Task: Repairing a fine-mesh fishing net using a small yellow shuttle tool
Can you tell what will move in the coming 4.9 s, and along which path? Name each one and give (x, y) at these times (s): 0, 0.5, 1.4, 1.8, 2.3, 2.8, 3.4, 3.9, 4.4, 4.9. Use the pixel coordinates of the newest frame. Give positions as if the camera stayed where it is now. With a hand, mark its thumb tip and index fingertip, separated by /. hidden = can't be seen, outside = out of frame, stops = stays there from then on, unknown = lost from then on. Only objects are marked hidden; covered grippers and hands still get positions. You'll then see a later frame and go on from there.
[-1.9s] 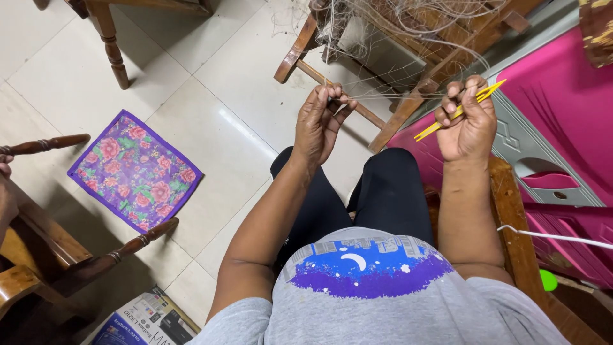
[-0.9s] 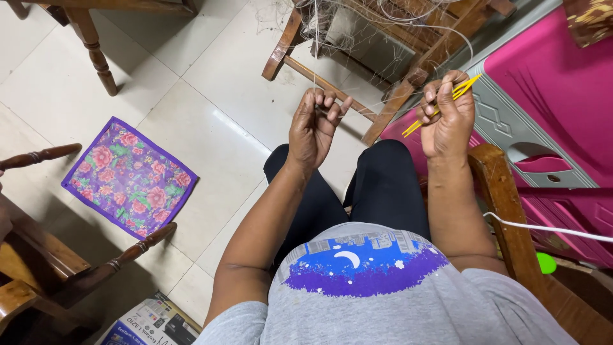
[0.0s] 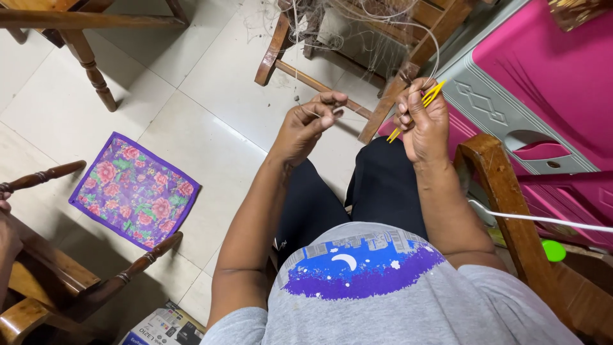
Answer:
yellow netting shuttle: (418, 109) (403, 115) (392, 118) (390, 119) (390, 117) (392, 116) (389, 165) (351, 196) (326, 218) (328, 211)
fine-mesh fishing net with weighted cord: (350, 34) (343, 37) (341, 38) (339, 37) (332, 38) (325, 37) (318, 35) stops
left hand: (333, 120)/(332, 121) (328, 124)/(318, 123) (349, 123)/(338, 100) (340, 125)/(342, 128) (324, 126)/(325, 127) (317, 119)/(318, 119) (317, 115)/(315, 109) (313, 112)/(318, 111) (312, 113)/(314, 111) (329, 128)/(314, 126)
right hand: (411, 89)/(414, 88) (395, 97)/(397, 96) (379, 101)/(380, 100) (378, 102)/(379, 100) (379, 98)/(380, 97) (380, 96)/(381, 94) (366, 170)/(353, 160) (337, 213)/(316, 219) (314, 228)/(311, 237) (314, 222)/(312, 229)

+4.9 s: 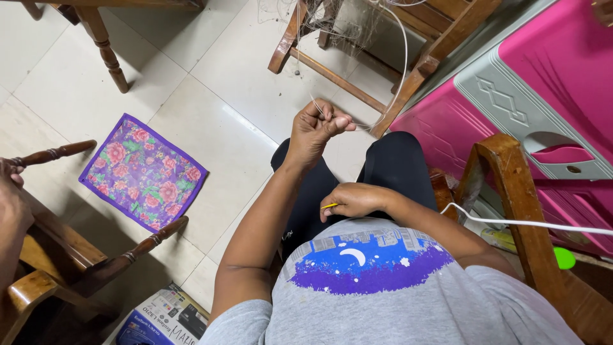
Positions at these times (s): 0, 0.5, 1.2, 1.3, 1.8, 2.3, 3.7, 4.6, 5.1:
yellow netting shuttle: (337, 204) (373, 131) (357, 126) (354, 126) (348, 121) (435, 95) (324, 129) (380, 168) (396, 177)
fine-mesh fishing net with weighted cord: (337, 23) (324, 23) (326, 22) (325, 24) (326, 24) (325, 21) (333, 18) (322, 25) (323, 39)
left hand: (346, 119)/(330, 116) (329, 102)/(314, 104) (331, 112)/(314, 114) (332, 112)/(315, 114) (328, 111)/(311, 115) (316, 108)/(300, 112) (327, 126)/(311, 122) (260, 121)/(239, 126) (266, 145)/(249, 143)
right hand: (323, 214)/(320, 221) (365, 132)/(364, 119) (359, 113)/(355, 107) (357, 115)/(354, 111) (392, 108)/(354, 100) (470, 87)/(482, 91) (309, 134)/(313, 122) (367, 175)/(353, 167) (375, 185)/(359, 173)

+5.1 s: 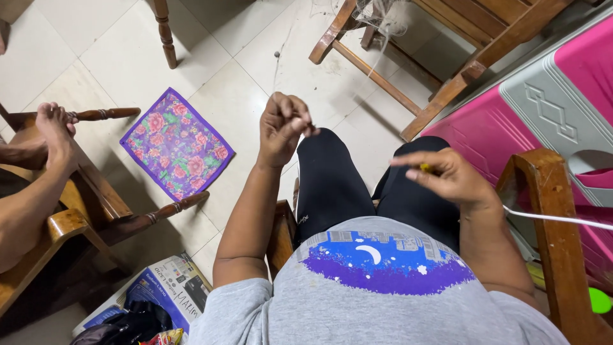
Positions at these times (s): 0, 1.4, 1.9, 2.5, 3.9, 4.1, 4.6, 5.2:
yellow netting shuttle: (425, 168) (378, 98) (366, 114) (377, 157) (465, 135) (474, 132) (473, 162) (485, 117)
left hand: (300, 119)/(284, 114) (339, 117)/(314, 114) (346, 117)/(323, 114) (300, 89)/(279, 98) (287, 97)/(275, 100) (287, 92)/(280, 98) (315, 94)/(301, 65) (310, 84)/(313, 90)
right hand: (402, 174)/(387, 159) (352, 105)/(351, 101) (342, 126)/(341, 122) (365, 159)/(359, 147) (444, 126)/(438, 121) (452, 125)/(446, 121) (462, 178)/(447, 169) (500, 97)/(500, 86)

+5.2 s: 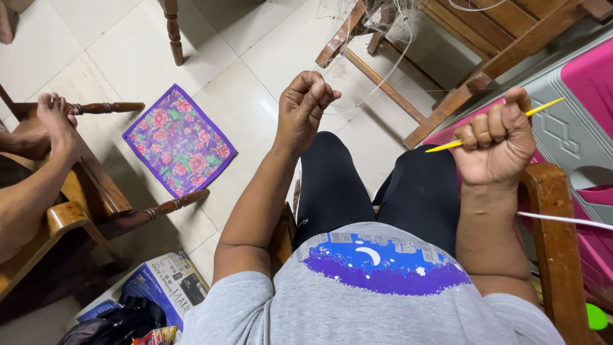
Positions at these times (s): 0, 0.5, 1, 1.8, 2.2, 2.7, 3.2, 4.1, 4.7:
yellow netting shuttle: (494, 126) (458, 156) (387, 95) (586, 168) (421, 86) (393, 93) (391, 97) (397, 145) (417, 220)
left hand: (321, 85)/(323, 91) (342, 91)/(331, 94) (334, 86)/(330, 91) (325, 67)/(314, 76) (335, 76)/(327, 85) (349, 84)/(347, 89) (348, 86)/(348, 92) (335, 81)/(333, 82) (328, 80)/(333, 83)
right hand: (510, 107)/(512, 96) (447, 173)/(427, 113) (372, 86)/(371, 67) outside/(570, 167) (407, 76)/(402, 70) (381, 87)/(383, 81) (378, 92)/(383, 87) (384, 142)/(389, 127) (394, 214)/(373, 210)

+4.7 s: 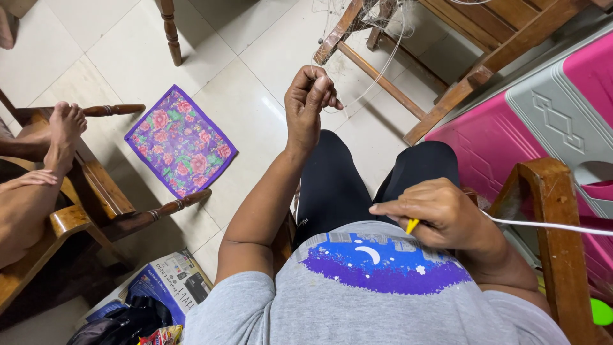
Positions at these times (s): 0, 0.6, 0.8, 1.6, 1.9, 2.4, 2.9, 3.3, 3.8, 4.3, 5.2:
yellow netting shuttle: (415, 220) (404, 219) (390, 215) (393, 102) (379, 115) (363, 122) (447, 119) (520, 139) (500, 139) (416, 110) (456, 104)
fine-mesh fishing net with weighted cord: (374, 17) (379, 18) (379, 19) (392, 26) (395, 28) (392, 24) (372, 21) (372, 20) (379, 13) (390, 15) (394, 11)
left hand: (323, 79)/(329, 81) (344, 88)/(334, 86) (354, 115)/(335, 83) (284, 114)/(348, 105) (282, 111)/(357, 102) (289, 96)/(356, 96) (319, 107)/(323, 86) (320, 93)/(320, 84) (336, 80)/(320, 76) (360, 93)/(361, 87) (351, 85)/(362, 91)
right hand: (392, 214)/(371, 211) (380, 239)/(353, 232) (361, 258)/(334, 221) (376, 102)/(384, 98) (366, 119)/(380, 107) (350, 128)/(347, 122) (442, 122)/(441, 111) (479, 137)/(473, 134) (477, 136)/(473, 131) (385, 98)/(385, 97) (435, 90)/(429, 102)

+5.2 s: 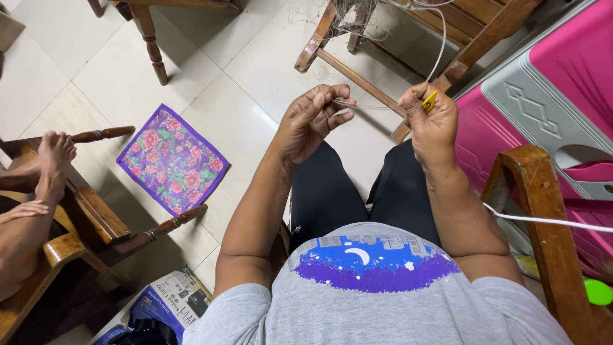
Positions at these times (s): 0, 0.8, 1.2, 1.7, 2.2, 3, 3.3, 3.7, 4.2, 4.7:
yellow netting shuttle: (427, 103) (408, 124) (382, 186) (389, 135) (340, 93) (360, 79) (345, 88) (333, 103) (362, 98) (357, 103)
fine-mesh fishing net with weighted cord: (356, 19) (352, 20) (345, 22) (341, 23) (333, 20) (346, 17) (352, 12) stops
left hand: (323, 93)/(335, 98) (310, 97)/(315, 100) (328, 105)/(311, 103) (316, 98)/(300, 102) (319, 99)/(302, 104) (319, 104)/(302, 111) (325, 108)/(307, 113) (332, 114)/(314, 117) stops
right hand: (405, 91)/(402, 102) (386, 125)/(393, 115) (362, 200)/(339, 190) (392, 141)/(374, 117) (335, 96)/(335, 74) (363, 86)/(351, 74) (335, 88)/(334, 83) (328, 101)/(327, 96) (353, 93)/(354, 89) (350, 101)/(350, 98)

